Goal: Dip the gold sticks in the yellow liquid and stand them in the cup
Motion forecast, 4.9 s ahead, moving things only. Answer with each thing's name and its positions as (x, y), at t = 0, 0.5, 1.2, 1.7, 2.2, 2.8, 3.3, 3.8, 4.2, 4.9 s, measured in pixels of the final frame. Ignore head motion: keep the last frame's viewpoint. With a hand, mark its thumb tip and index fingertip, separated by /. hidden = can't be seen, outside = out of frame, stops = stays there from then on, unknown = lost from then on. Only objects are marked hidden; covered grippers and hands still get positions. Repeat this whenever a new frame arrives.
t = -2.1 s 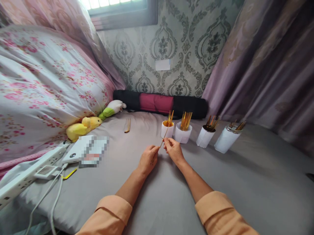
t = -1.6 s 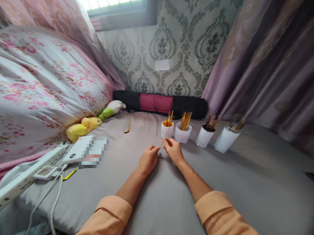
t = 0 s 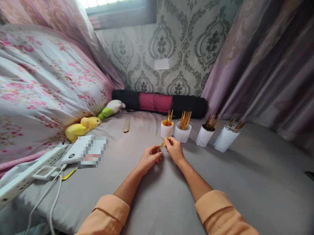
thin gold stick: (167, 136) (168, 137) (169, 136) (168, 137) (167, 140) (170, 137) (169, 138) (171, 136) (170, 133) (178, 112)
left hand: (164, 153)/(163, 148) (163, 151)/(162, 147) (159, 148)/(161, 147) (159, 149)/(161, 146) (157, 148)/(159, 147) (157, 148)/(159, 147) (158, 149)/(160, 148) (159, 149)/(160, 148) (158, 147)/(160, 147) (156, 146)/(159, 146)
right hand: (165, 138)/(164, 142) (166, 138)/(165, 141) (167, 138)/(165, 140) (168, 137)/(166, 139) (177, 132)/(172, 134) (184, 125)/(180, 128) (183, 122)/(181, 126) (182, 120)/(181, 124) (180, 116)/(180, 121) (189, 94)/(189, 100)

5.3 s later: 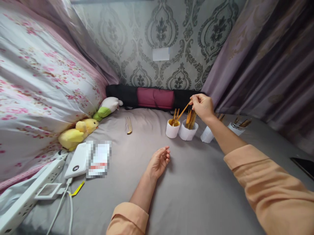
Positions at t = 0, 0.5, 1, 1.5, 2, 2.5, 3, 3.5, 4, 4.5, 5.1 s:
thin gold stick: (183, 112) (176, 115) (174, 116) (174, 118) (174, 118) (175, 117) hidden hidden hidden hidden hidden
right hand: (192, 95)/(190, 99) (178, 102)/(176, 104) (174, 106)/(172, 110) (173, 108)/(171, 112) (174, 108)/(172, 110) (175, 107)/(173, 109) (178, 106)/(175, 108) (182, 109)/(179, 112) (182, 119)/(180, 124) (176, 131)/(174, 137) (172, 138)/(169, 144)

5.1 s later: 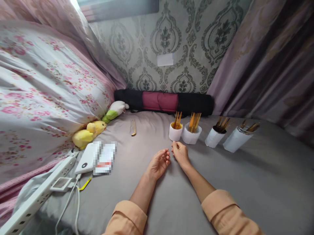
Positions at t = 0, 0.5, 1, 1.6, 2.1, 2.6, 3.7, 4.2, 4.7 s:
left hand: (166, 151)/(167, 150) (166, 151)/(167, 150) (164, 149)/(163, 147) (149, 138)/(148, 138) (138, 134)/(137, 133) (134, 133)/(135, 132) stops

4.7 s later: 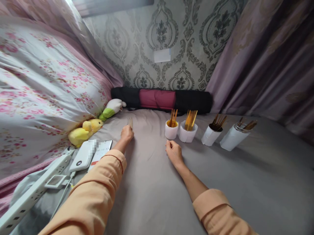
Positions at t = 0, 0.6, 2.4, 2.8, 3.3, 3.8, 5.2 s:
thin gold stick: hidden hidden (132, 125) (132, 125) (133, 125) (133, 125) (143, 128)
left hand: (130, 133)/(133, 131) (131, 132)/(132, 132) (131, 132)/(131, 132) (133, 129)/(132, 128) (135, 129)/(134, 127) (135, 129)/(135, 128) (148, 136)/(147, 134)

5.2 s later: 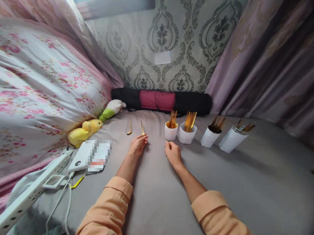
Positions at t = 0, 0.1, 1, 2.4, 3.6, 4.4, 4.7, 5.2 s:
thin gold stick: (143, 129) (144, 130) (155, 137) (164, 137) (167, 138) stops
left hand: (147, 137)/(147, 134) (148, 138)/(148, 135) (160, 148)/(160, 145) (159, 152)/(164, 149) (161, 154)/(165, 152) (164, 153)/(167, 153) (162, 153)/(166, 152) (161, 155)/(164, 152)
right hand: (167, 142)/(165, 148) (167, 142)/(165, 148) (167, 142)/(164, 147) (166, 143)/(163, 142) stops

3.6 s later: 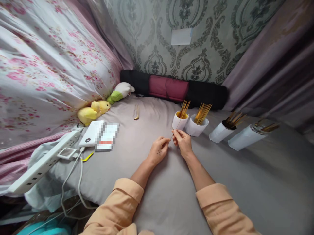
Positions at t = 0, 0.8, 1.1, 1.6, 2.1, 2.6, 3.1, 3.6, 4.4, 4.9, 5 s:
left hand: (168, 143)/(172, 141) (172, 142)/(174, 142) (171, 142)/(174, 142) (169, 144)/(172, 141) (171, 145)/(172, 141) (173, 146)/(173, 142) stops
right hand: (175, 130)/(172, 132) (176, 130)/(173, 131) (176, 131)/(173, 132) (176, 130)/(173, 132) (177, 131)/(173, 132) (177, 131)/(173, 132) (180, 129)/(177, 130) (186, 121)/(183, 123) (192, 113)/(189, 116) stops

